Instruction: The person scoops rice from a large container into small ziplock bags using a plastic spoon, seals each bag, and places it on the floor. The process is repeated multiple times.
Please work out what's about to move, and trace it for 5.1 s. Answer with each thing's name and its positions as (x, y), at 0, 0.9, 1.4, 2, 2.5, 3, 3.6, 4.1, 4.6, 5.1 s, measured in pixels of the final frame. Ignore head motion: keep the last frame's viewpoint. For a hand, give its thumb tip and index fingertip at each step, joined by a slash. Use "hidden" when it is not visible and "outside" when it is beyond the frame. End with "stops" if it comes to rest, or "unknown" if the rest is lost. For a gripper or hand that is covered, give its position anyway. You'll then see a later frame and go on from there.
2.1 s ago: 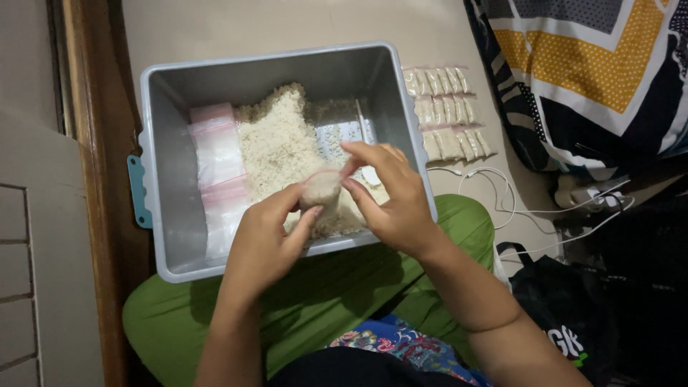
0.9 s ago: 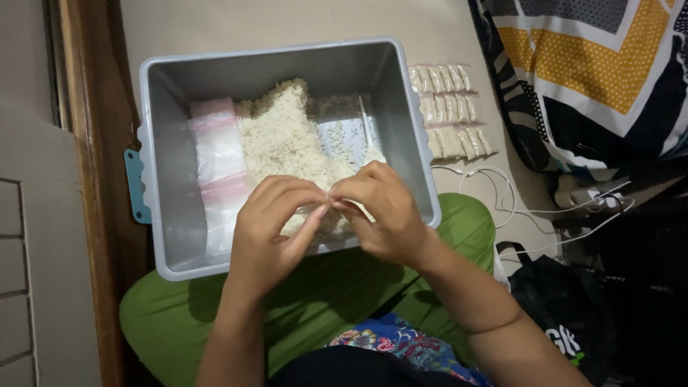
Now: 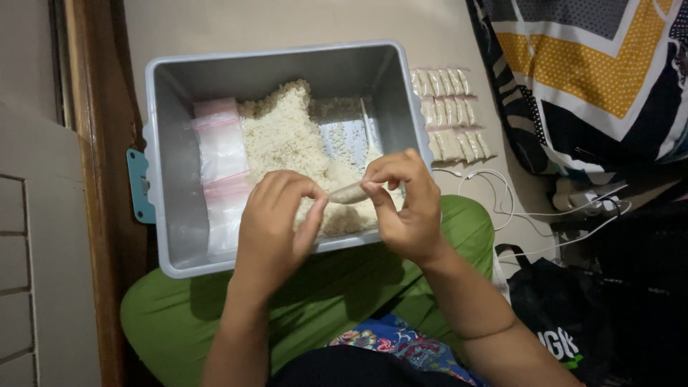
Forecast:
small ziplock bag of rice: (346, 197) (338, 181) (332, 183) (351, 208) (355, 216) (356, 225) (346, 216) (334, 197) (331, 174) (332, 176)
left hand: (324, 199)/(322, 198) (344, 217)/(338, 207) (346, 208)/(335, 212) (353, 208)/(352, 209) (343, 201)/(352, 207) (344, 200)/(355, 208) (331, 195)/(343, 202) (339, 207)/(334, 215) (351, 213)/(332, 224) (357, 221)/(336, 226)
right hand: (364, 181)/(373, 182) (345, 216)/(342, 217) (347, 209)/(346, 217) (354, 196)/(340, 192) (360, 192)/(343, 201) (359, 192)/(344, 208) (347, 207)/(342, 219) (351, 206)/(332, 212) (352, 201)/(351, 225) (350, 200)/(343, 213)

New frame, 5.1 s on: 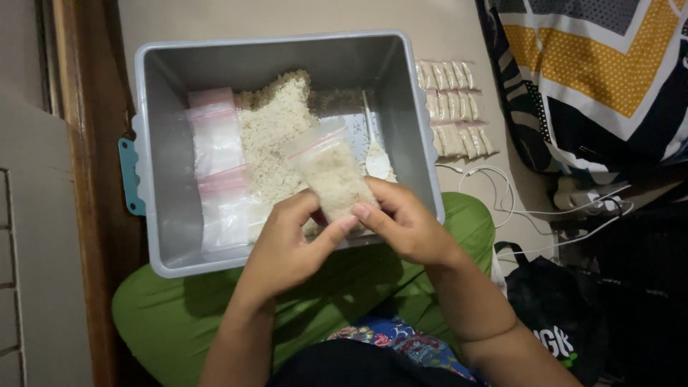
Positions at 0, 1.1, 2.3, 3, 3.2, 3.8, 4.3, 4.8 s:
small ziplock bag of rice: (331, 174) (340, 207) (352, 229) (523, 157) (547, 143) (458, 141) (453, 141) (447, 141)
left hand: (357, 222)/(334, 226) (344, 212)/(340, 217) (343, 208)/(347, 207) (532, 135)/(541, 126) (562, 116)/(555, 113) (447, 131)/(443, 127) (445, 127)/(442, 125) (425, 122)/(424, 127)
right hand: (350, 200)/(342, 214) (346, 203)/(332, 201) (356, 195)/(339, 210) (530, 176)/(537, 142) (556, 155)/(559, 140) (475, 147)/(475, 144) (470, 148)/(474, 146) (478, 149)/(479, 149)

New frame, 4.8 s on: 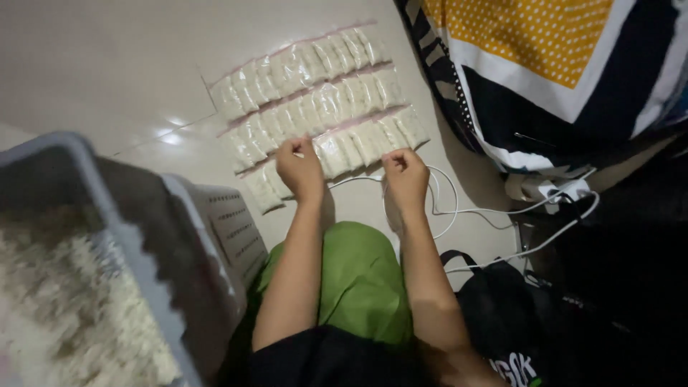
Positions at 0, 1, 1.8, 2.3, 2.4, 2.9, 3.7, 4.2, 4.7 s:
white plastic spoon: (161, 269) (161, 269) (161, 269) (161, 269) (161, 269) (204, 236) hidden hidden hidden
left hand: (309, 140)/(308, 147) outside outside outside outside outside outside outside outside
right hand: (385, 160)/(387, 160) outside (35, 300)/(59, 287) (111, 269)/(109, 256) (132, 262)/(125, 248) (155, 208)/(165, 197) (136, 306)/(135, 306) (149, 371)/(139, 359) outside

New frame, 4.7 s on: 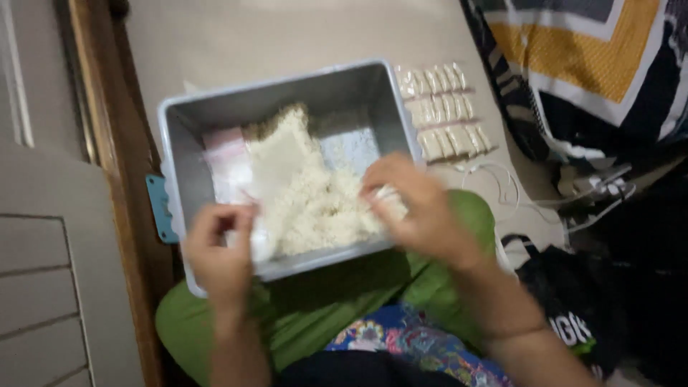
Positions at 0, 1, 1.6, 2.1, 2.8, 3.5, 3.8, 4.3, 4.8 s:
small clear ziplock bag with red seal: (271, 172) (312, 200) (311, 205) (312, 209) (312, 208) (298, 212) (299, 210) (304, 212) (302, 216)
white plastic spoon: hidden (399, 187) (399, 187) (399, 187) (399, 187) (401, 187) (384, 190) (372, 172) (404, 199)
left hand: (253, 206)/(250, 212) (309, 209)/(305, 227) (299, 225)/(296, 204) (325, 231)/(309, 190) (323, 224)/(304, 188) (317, 228)/(286, 182) (320, 229)/(287, 181) (321, 232)/(290, 185) (322, 233)/(291, 185)
right hand: (363, 198)/(357, 191) (326, 206)/(326, 208) (330, 205)/(314, 206) (322, 211)/(311, 204) (316, 221)/(306, 212) (417, 187)/(416, 178) (393, 191)/(388, 188) (378, 167)/(371, 166) (413, 187)/(405, 191)

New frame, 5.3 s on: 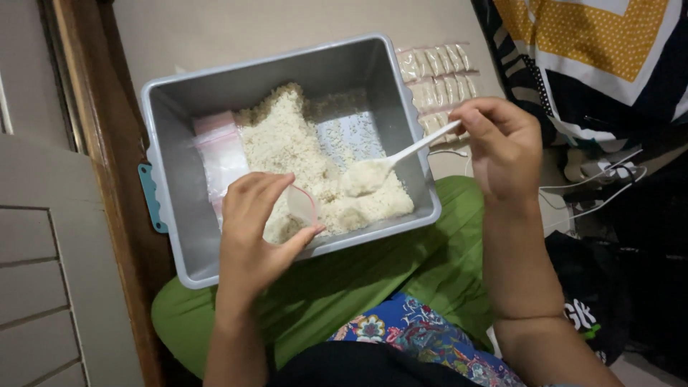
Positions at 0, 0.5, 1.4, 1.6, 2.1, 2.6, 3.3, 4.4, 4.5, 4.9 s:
white plastic spoon: (404, 154) (323, 213) (387, 180) (408, 180) (410, 162) (370, 164) (320, 212) (390, 179) (404, 182) (412, 165)
left hand: (322, 228)/(292, 175) (315, 220)/(291, 177) (313, 218)/(286, 177) (311, 219)/(279, 177) (314, 220)/(285, 179) (314, 224)/(295, 183) (305, 213)/(289, 182) (304, 209)/(276, 175) stops
right hand: (464, 111)/(456, 110) (364, 245)/(354, 245) (401, 180)/(391, 179) (420, 167)/(411, 171) (429, 125)/(425, 126) (428, 119)/(420, 116) (352, 230)/(343, 226) (399, 180)/(393, 178) (419, 172)/(411, 178) (426, 137)/(422, 140)

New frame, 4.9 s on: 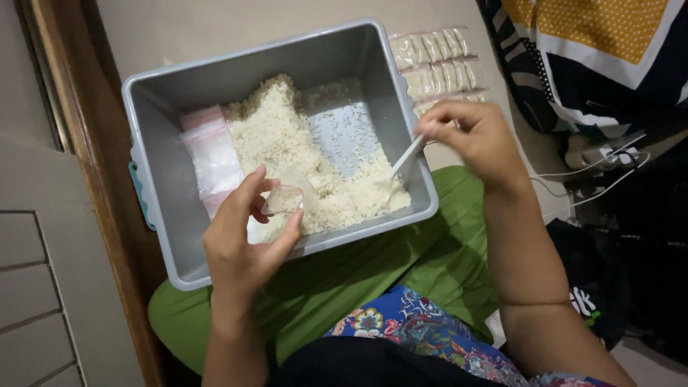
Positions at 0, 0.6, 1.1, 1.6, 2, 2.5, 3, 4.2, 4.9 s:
small clear ziplock bag with red seal: (286, 197) (286, 196) (284, 197) (285, 195) (284, 198) (286, 194) (295, 184) (301, 204) (317, 197)
white plastic spoon: (405, 158) (340, 177) (325, 204) (369, 178) (397, 162) (403, 158) stops
left hand: (295, 207)/(263, 172) (299, 217)/(267, 167) (293, 211)/(264, 161) (293, 211)/(262, 162) (293, 214)/(254, 165) (298, 206)/(250, 162) (277, 200)/(274, 180) (281, 195)/(285, 200) (295, 200)/(305, 196)
right hand: (419, 129)/(415, 132) (387, 174)/(379, 172) (375, 234)/(365, 225) (439, 208)/(427, 207) (416, 156)/(417, 140) (298, 213)/(299, 193) (317, 188)/(305, 187) (311, 189)/(306, 189) (327, 183)/(323, 186)

